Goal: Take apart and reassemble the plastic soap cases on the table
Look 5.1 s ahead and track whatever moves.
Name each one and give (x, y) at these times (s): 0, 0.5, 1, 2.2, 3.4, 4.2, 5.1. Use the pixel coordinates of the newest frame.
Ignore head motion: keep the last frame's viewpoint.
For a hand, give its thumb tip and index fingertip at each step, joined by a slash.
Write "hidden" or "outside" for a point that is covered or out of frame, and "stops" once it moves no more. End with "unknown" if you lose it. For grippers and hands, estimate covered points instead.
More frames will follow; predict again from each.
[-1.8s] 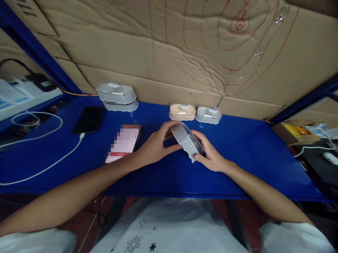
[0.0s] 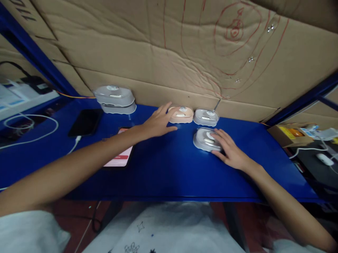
grey soap case body: (206, 141) (227, 123) (170, 114) stops
peach soap case body: (181, 115) (184, 143) (182, 148) (201, 127) (182, 149) (179, 145) (187, 146)
clear soap case lid: (208, 137) (227, 121) (206, 115) stops
clear soap case lid: (182, 112) (185, 140) (183, 144) hidden (198, 131) (180, 142) (189, 142)
cream soap case base: hidden hidden hidden (192, 146) (183, 150) hidden hidden
left hand: (176, 129)/(180, 112) (172, 149)/(180, 141) (178, 161)/(180, 136) (178, 146)/(178, 129) (180, 158)/(178, 133) (180, 155)/(179, 130) (180, 132)/(182, 120)
right hand: (214, 152)/(212, 134) (232, 130)/(231, 119) (191, 160)/(183, 139) (211, 127)/(199, 126) (198, 139)/(199, 126) (192, 159)/(188, 137) (196, 159)/(190, 139)

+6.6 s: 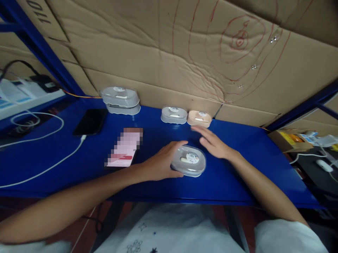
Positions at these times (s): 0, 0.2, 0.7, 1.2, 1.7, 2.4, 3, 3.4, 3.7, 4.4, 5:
grey soap case body: (174, 116) (174, 116) (174, 116) (174, 116) (174, 116) (174, 116) (174, 116) (174, 116) (174, 116) (174, 116) (180, 129)
grey soap case body: (189, 161) (186, 153) (188, 154) (202, 129) (188, 143) (187, 148) (186, 148) (186, 150) (185, 148) (184, 149) (232, 131)
clear soap case lid: (174, 112) (174, 112) (174, 112) (174, 112) (174, 112) (174, 112) (174, 112) (174, 112) (174, 112) (174, 112) (180, 126)
clear soap case lid: (190, 157) (188, 149) (197, 135) (200, 136) (202, 136) (198, 135) (187, 144) (187, 146) (186, 145) (185, 145) (233, 128)
cream soap case base: hidden hidden (187, 153) (188, 144) (182, 151) hidden hidden hidden hidden hidden hidden
left hand: (184, 175)/(188, 143) (187, 164)/(179, 131) (183, 168)/(181, 135) (177, 137)/(172, 127) (182, 146)/(175, 128) (185, 156)/(178, 133) (185, 159)/(182, 132) (185, 163)/(182, 131) (185, 160)/(182, 131) (184, 162)/(182, 132) (176, 137)/(180, 127)
right hand: (198, 141)/(192, 126) (193, 167)/(186, 142) (200, 143)/(197, 132) (213, 132)/(201, 133) (193, 155)/(186, 148) (198, 144)/(197, 129) (195, 160)/(189, 139) (193, 164)/(189, 142) (193, 162)/(189, 140) (192, 164)/(188, 142) (235, 135)/(234, 126)

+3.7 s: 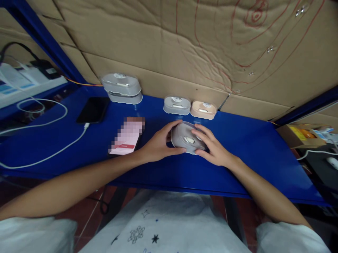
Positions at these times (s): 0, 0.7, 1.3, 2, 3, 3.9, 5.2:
grey soap case body: (177, 106) (177, 106) (183, 120) (188, 144) (187, 138) (201, 122) (188, 140)
grey soap case body: (187, 138) (187, 139) (238, 123) (207, 112) stops
clear soap case lid: (177, 103) (177, 103) (183, 116) (190, 140) (204, 127) hidden (189, 135)
clear soap case lid: (189, 135) (188, 135) (238, 121) (208, 108) stops
cream soap case base: hidden hidden hidden hidden (185, 153) (192, 137) hidden
left hand: (187, 150)/(185, 121) (186, 153)/(185, 122) (178, 128)/(183, 118) (183, 157)/(189, 130) (185, 146)/(180, 117) (187, 143)/(182, 118) (186, 152)/(181, 122)
right hand: (196, 153)/(191, 130) (193, 155)/(191, 133) (241, 128)/(240, 119) (196, 158)/(190, 134) (195, 148)/(188, 139) (216, 126)/(208, 130) (201, 146)/(195, 129)

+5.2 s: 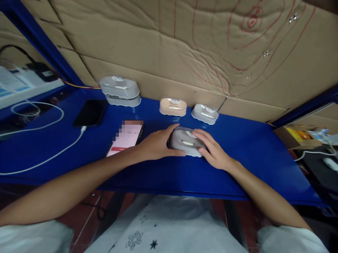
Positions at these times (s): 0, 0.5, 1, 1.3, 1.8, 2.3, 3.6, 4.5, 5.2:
grey soap case body: (187, 143) (187, 144) (187, 144) (189, 145) (241, 128) (215, 116) stops
peach soap case body: (173, 108) (173, 108) (173, 108) (173, 108) (178, 111) (191, 147) (188, 142) (194, 134) (189, 144)
clear soap case lid: (188, 138) (188, 140) (187, 141) (189, 141) (241, 125) (216, 113) stops
clear soap case lid: (174, 104) (174, 104) (174, 104) (174, 104) (179, 108) (193, 144) (202, 127) (202, 127) (199, 128)
cream soap case base: hidden hidden hidden hidden hidden hidden (185, 155) (187, 143) (189, 144)
left hand: (185, 155)/(179, 124) (182, 159)/(181, 127) (181, 157)/(185, 128) (181, 157)/(186, 131) (178, 118)/(180, 105) (182, 156)/(193, 140) (182, 168)/(184, 125) (185, 150)/(183, 120) (185, 150)/(184, 126)
right hand: (200, 149)/(194, 132) (193, 157)/(187, 138) (192, 157)/(186, 138) (192, 159)/(187, 138) (242, 132)/(240, 121) (215, 123)/(220, 110) (195, 151)/(190, 142) (204, 145)/(196, 140) (201, 140)/(199, 125)

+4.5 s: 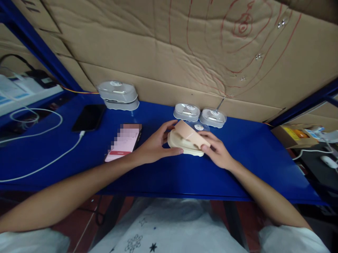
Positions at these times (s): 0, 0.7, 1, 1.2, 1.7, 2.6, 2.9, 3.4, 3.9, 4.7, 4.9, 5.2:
grey soap case body: (186, 113) (186, 113) (186, 113) (186, 113) (186, 113) (186, 113) (189, 113) (191, 153) (187, 148) (188, 145) (186, 144) (208, 127)
peach soap case body: (191, 136) (186, 146) (185, 142) (184, 140) (184, 139) (196, 140) (229, 138) (227, 121) (215, 117) stops
clear soap case lid: (187, 110) (187, 110) (187, 110) (187, 110) (187, 110) (187, 110) (190, 110) (193, 149) (189, 145) (206, 131) stops
clear soap case lid: (200, 128) (197, 130) (197, 130) (185, 135) (185, 135) (197, 136) (231, 135) (228, 118) (215, 114) stops
cream soap case base: hidden hidden hidden hidden hidden hidden hidden hidden hidden (190, 146) (185, 158) (188, 151)
left hand: (183, 152)/(180, 122) (183, 151)/(182, 128) (181, 149)/(181, 127) (182, 147)/(182, 128) (180, 144)/(179, 126) (182, 146)/(190, 131) (183, 120)/(190, 110) (178, 161)/(191, 154) (181, 160)/(184, 134) (186, 153)/(181, 128) (187, 165)/(180, 125) (185, 164)/(183, 129)
right hand: (202, 147)/(194, 141) (199, 141)/(197, 127) (209, 133)/(202, 123) (197, 149)/(192, 135) (199, 148)/(194, 135) (202, 151)/(198, 136) (236, 148)/(235, 135) (232, 126)/(230, 116) (190, 163)/(184, 139) (196, 154)/(189, 143) (192, 155)/(187, 146) (219, 124)/(208, 128)

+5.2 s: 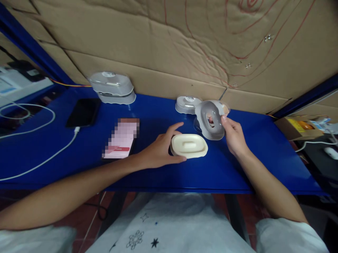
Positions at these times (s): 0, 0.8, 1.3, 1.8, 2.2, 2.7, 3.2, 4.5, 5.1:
grey soap case body: (187, 105) (187, 105) (187, 105) (187, 105) (187, 105) (187, 105) (187, 117) (188, 144) (199, 128)
grey soap case body: (210, 120) (183, 135) (184, 135) (183, 136) (183, 135) (192, 134) (250, 123) (217, 111) (217, 111)
clear soap case lid: (188, 102) (188, 102) (188, 102) (188, 102) (188, 102) (188, 102) (187, 113) (199, 123) (204, 121)
clear soap case lid: (208, 125) (208, 125) (207, 123) (185, 132) (185, 131) (193, 130) (251, 120) (217, 107) (217, 107)
cream soap case base: (189, 145) (186, 139) (185, 135) hidden hidden hidden hidden hidden hidden
left hand: (185, 159)/(183, 123) (185, 151)/(178, 116) (181, 147)/(178, 119) (184, 147)/(181, 120) (183, 145)/(181, 119) (187, 138)/(186, 115) (181, 124)/(186, 117) (183, 157)/(183, 124) (178, 163)/(182, 119)
right hand: (221, 117)/(209, 121) (189, 153)/(181, 136) (206, 133)/(207, 117) (195, 146)/(193, 124) (190, 151)/(191, 125) (196, 148)/(192, 125) (255, 131)/(256, 120) (201, 136)/(193, 125) (201, 136)/(196, 133)

